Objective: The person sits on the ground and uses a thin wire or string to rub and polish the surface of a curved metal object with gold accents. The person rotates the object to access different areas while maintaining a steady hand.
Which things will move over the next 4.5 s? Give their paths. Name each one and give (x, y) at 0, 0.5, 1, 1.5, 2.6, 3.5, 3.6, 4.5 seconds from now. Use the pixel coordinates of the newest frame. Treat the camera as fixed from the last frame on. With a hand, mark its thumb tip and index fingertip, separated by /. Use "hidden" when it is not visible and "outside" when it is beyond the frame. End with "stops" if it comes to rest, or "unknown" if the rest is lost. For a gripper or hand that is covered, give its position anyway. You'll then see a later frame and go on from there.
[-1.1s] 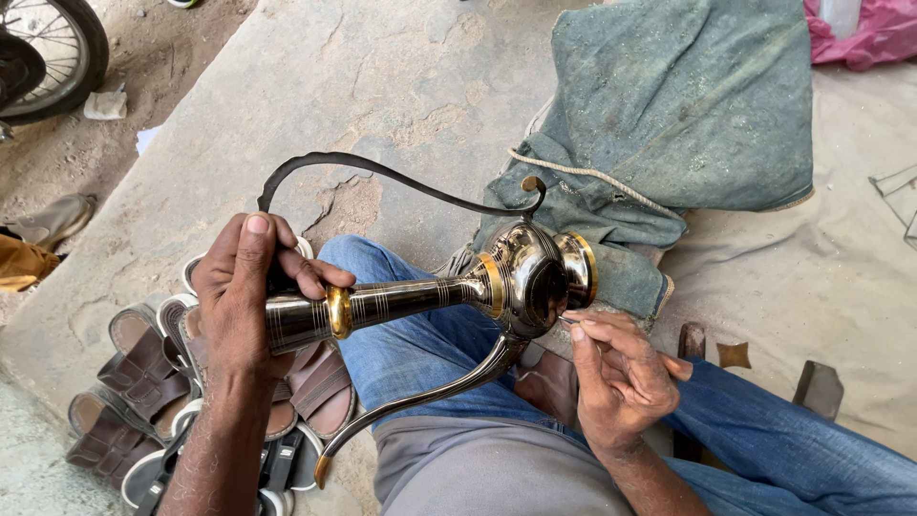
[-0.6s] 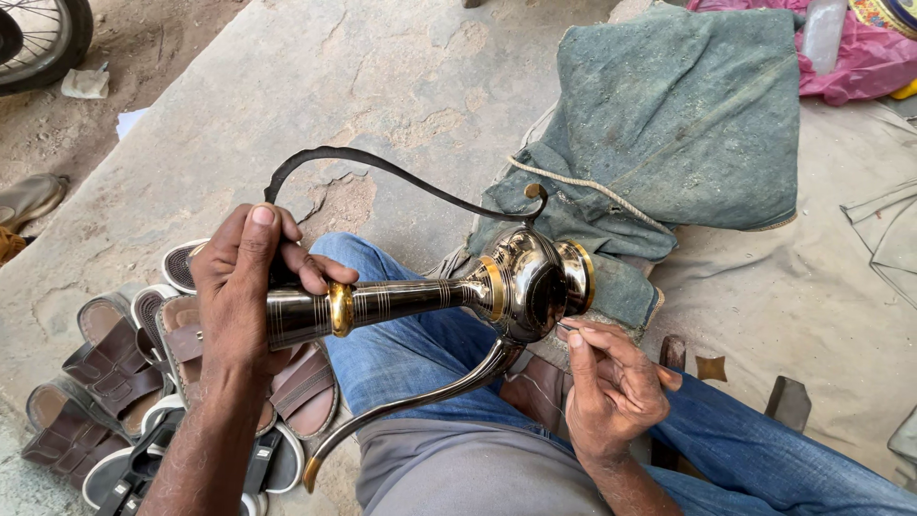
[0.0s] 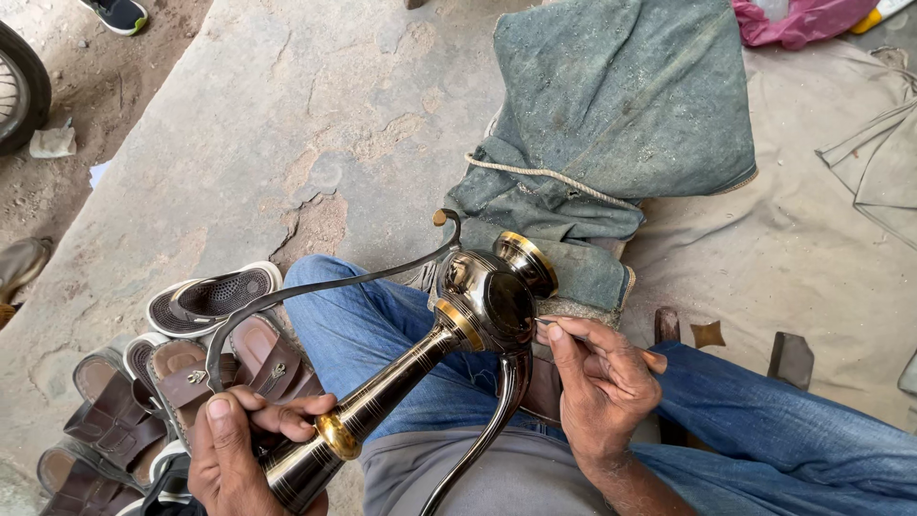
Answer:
dark metal ewer with gold accents: (433, 347) (429, 347) (443, 343) (460, 338) (447, 274) (562, 222) (489, 198) (530, 224)
thin metal wire tool: (545, 324) (542, 324) (552, 326) (601, 295) (588, 288) (640, 338) (610, 330) (563, 428)
grey-green cloth with cord: (609, 126) (609, 126) (609, 126) (609, 126) (609, 126) (609, 126) (609, 126) (550, 184)
left hand: (209, 404)/(255, 398) (204, 400)/(248, 398) (232, 391)/(276, 388) (299, 347)/(331, 334) (296, 190)/(328, 196) (415, 271)/(420, 222) (347, 309)/(342, 265) (391, 339)/(391, 294)
right hand: (555, 333)/(562, 320) (551, 335)/(559, 322) (566, 335)/(574, 330) (617, 301)/(620, 295) (605, 291)/(605, 291) (601, 322)/(635, 313) (580, 322)/(609, 312) (541, 438)/(540, 410)

